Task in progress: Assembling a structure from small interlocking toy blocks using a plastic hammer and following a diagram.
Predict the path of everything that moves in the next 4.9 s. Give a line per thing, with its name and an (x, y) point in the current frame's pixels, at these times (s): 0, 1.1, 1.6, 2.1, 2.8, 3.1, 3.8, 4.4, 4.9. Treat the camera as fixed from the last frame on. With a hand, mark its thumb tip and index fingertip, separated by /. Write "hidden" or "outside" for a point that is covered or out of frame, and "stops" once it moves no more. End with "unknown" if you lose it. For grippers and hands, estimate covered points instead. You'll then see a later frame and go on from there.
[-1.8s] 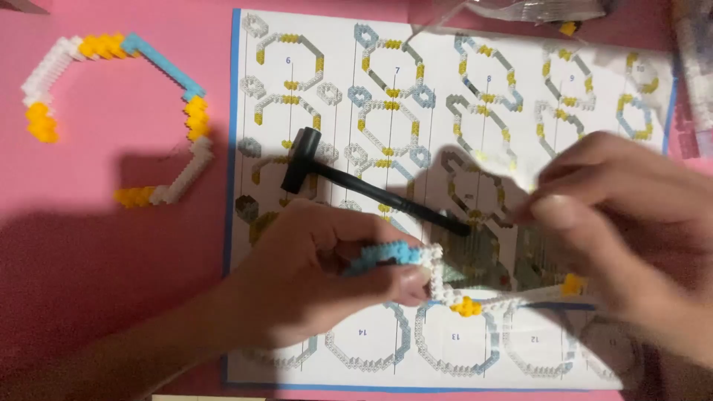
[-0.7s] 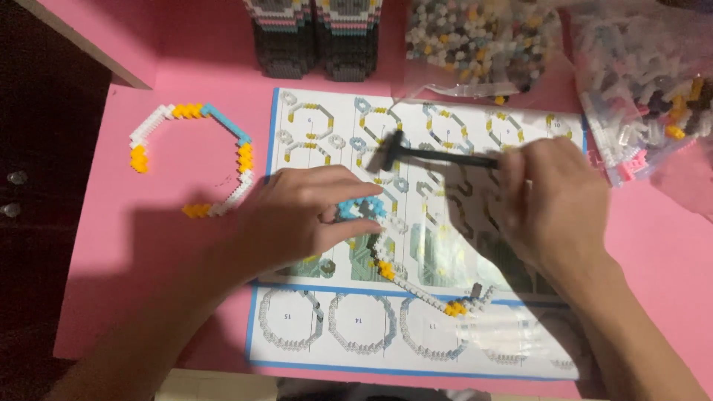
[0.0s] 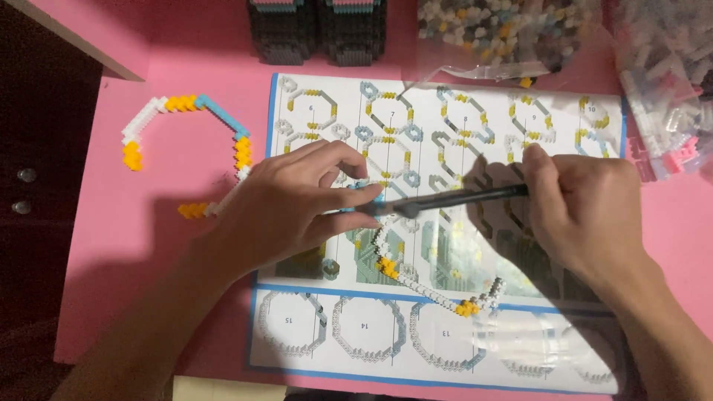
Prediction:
black plastic hammer: (462, 197) (415, 153) (375, 182) (373, 181) (373, 185) (375, 186) (372, 175) stops
white and yellow block chain with blue loop: (381, 245) (388, 264) (411, 314) (382, 262) (355, 256) (359, 223) (368, 221) (367, 225) (366, 234)
left hand: (372, 224)/(371, 193) (376, 257)/(366, 208) (405, 310)/(413, 284) (383, 223)/(392, 228) (383, 218)/(340, 238) (356, 178)/(316, 206) (352, 169)/(373, 202) (360, 184)/(359, 224) (363, 194)/(338, 234)
right hand: (536, 151)/(565, 222) (488, 173)/(491, 189) (415, 229)/(431, 208) (425, 223)/(438, 203) (412, 235)/(430, 209) (417, 238)/(430, 211) (420, 221)/(421, 191) (420, 265)/(472, 253) (431, 255)/(386, 226)

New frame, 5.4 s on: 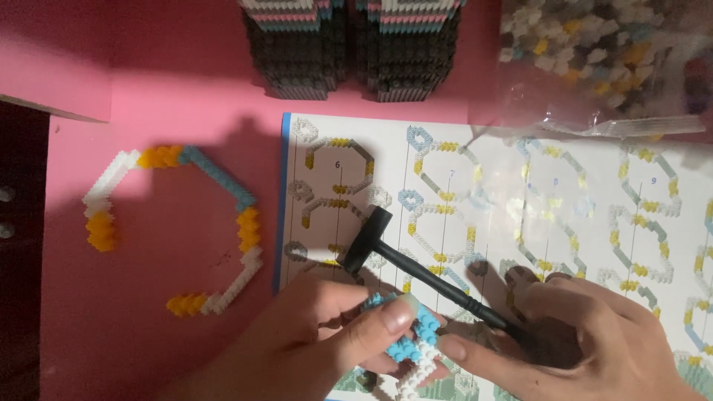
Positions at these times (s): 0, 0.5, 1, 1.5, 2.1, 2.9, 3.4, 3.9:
white and yellow block chain with blue loop: (423, 363) (423, 363) (424, 358) (425, 356) (429, 354) (427, 348) stops
left hand: (413, 309)/(390, 357) (412, 305)/(370, 363) (411, 304)/(391, 357) (413, 298)/(383, 354) (409, 305)/(416, 339) (420, 328)/(393, 364) (430, 354)/(404, 374) (420, 366)/(429, 367)
right hand: (483, 369)/(480, 295) (486, 335)/(425, 340) (488, 353)/(424, 348) (489, 360)/(428, 345) (477, 369)/(534, 350) (484, 364)/(452, 336) (476, 363)/(468, 322) (475, 360)/(467, 319)

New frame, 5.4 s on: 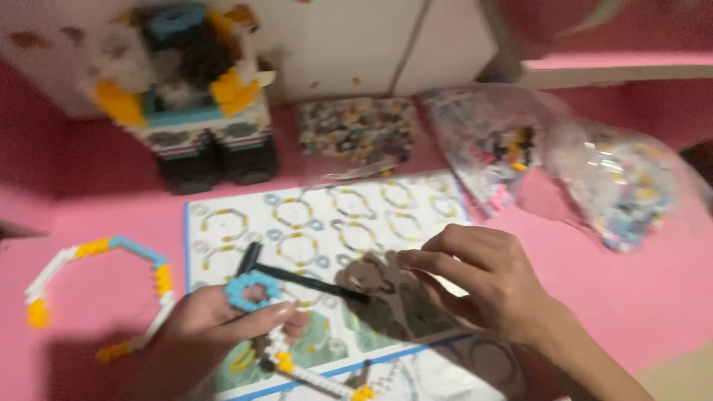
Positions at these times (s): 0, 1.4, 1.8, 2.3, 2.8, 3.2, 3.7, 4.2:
white and yellow block chain with blue loop: (276, 339) (277, 329) (286, 334) (284, 350) (284, 359) (285, 365) stops
small white block: hidden hidden (486, 274) (314, 297) (318, 318) (315, 321) stops
left hand: (287, 310)/(299, 325) (287, 301)/(303, 315) (290, 305)/(307, 313) (292, 325)/(307, 326) (299, 337)/(265, 362) (305, 346)/(258, 365) (303, 343)/(261, 366) (305, 343)/(272, 363)
right hand: (415, 273)/(405, 260) (631, 221)/(646, 218) (499, 279)/(510, 267) (325, 302)/(313, 301) (327, 323)/(323, 329) (325, 322)/(319, 337) (325, 327)/(319, 337) (326, 329)/(316, 335)

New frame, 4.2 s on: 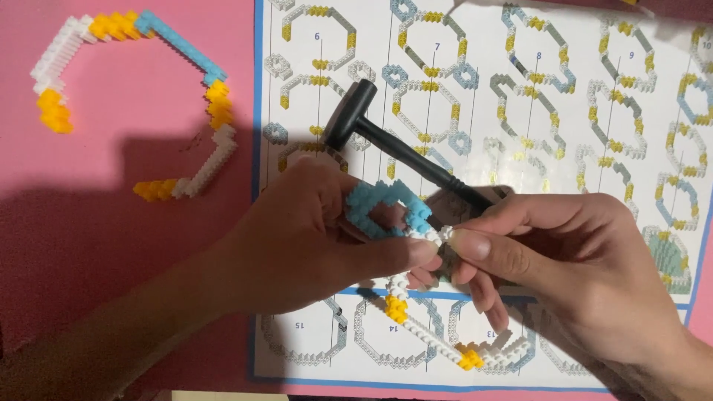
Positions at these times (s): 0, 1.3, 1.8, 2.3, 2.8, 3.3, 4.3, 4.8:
black plastic hammer: (403, 154) (403, 154) (403, 153) (442, 123) (514, 182) (493, 171) (527, 104) (430, 122)
white and yellow block chain with blue loop: (399, 284) (394, 278) (389, 261) (396, 233) (392, 221) (392, 221) (405, 208) (401, 254)
left hand: (429, 256)/(379, 271) (422, 251)/(342, 266) (420, 223)/(424, 246) (402, 215)/(293, 194) (400, 203)/(292, 181) (396, 207)/(295, 183) (420, 237)/(393, 115) (407, 272)/(389, 203)
right hand: (466, 245)/(445, 248) (457, 276)/(449, 224) (463, 208)/(478, 159) (534, 150)/(549, 129) (625, 102)/(661, 194) (608, 101)/(641, 186) (652, 92)/(612, 138) (517, 148)/(520, 134)

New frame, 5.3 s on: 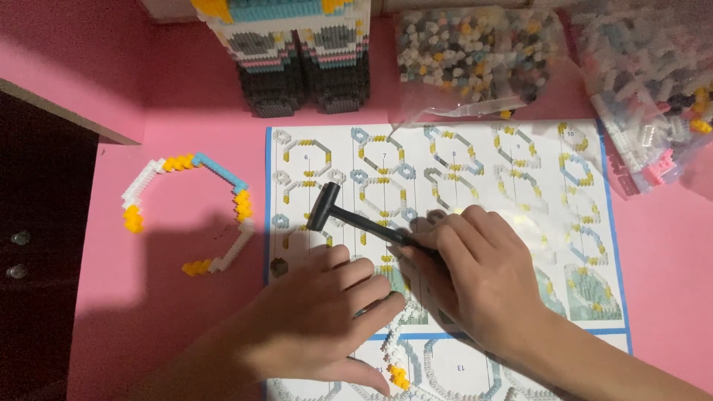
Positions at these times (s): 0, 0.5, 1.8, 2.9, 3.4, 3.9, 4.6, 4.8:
white and yellow block chain with blue loop: (394, 334) (393, 345) (368, 305) (380, 271) (361, 278) (376, 270) (364, 285) (366, 278)
left hand: (385, 396)/(380, 307) (388, 382)/(381, 281) (360, 252)/(350, 263) (367, 231)/(358, 248) (375, 232)/(328, 282) (398, 284)/(406, 279) (396, 299)/(322, 302) (390, 294)/(378, 275)
right hand: (399, 247)/(419, 237) (415, 319)/(425, 287) outside unknown

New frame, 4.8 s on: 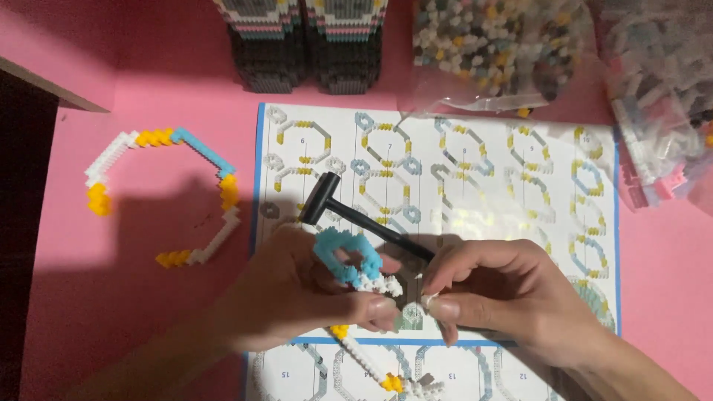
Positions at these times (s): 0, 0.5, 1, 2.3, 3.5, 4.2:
white and yellow block chain with blue loop: (362, 290) (349, 309) (345, 288) (345, 280) (348, 285) (340, 317)
small white block: (428, 300) (413, 317) (416, 310) (414, 314) (409, 318) (403, 290)
left hand: (388, 309)/(374, 287) (374, 277)/(333, 304) (363, 249)/(323, 294) (365, 241)/(303, 280) (367, 255)/(342, 278) (382, 283)/(347, 305)
right hand: (437, 311)/(428, 300) (420, 325)/(410, 312) (418, 326)/(420, 311) (414, 325)/(415, 308) (417, 326)/(414, 315) (416, 300)/(402, 294)

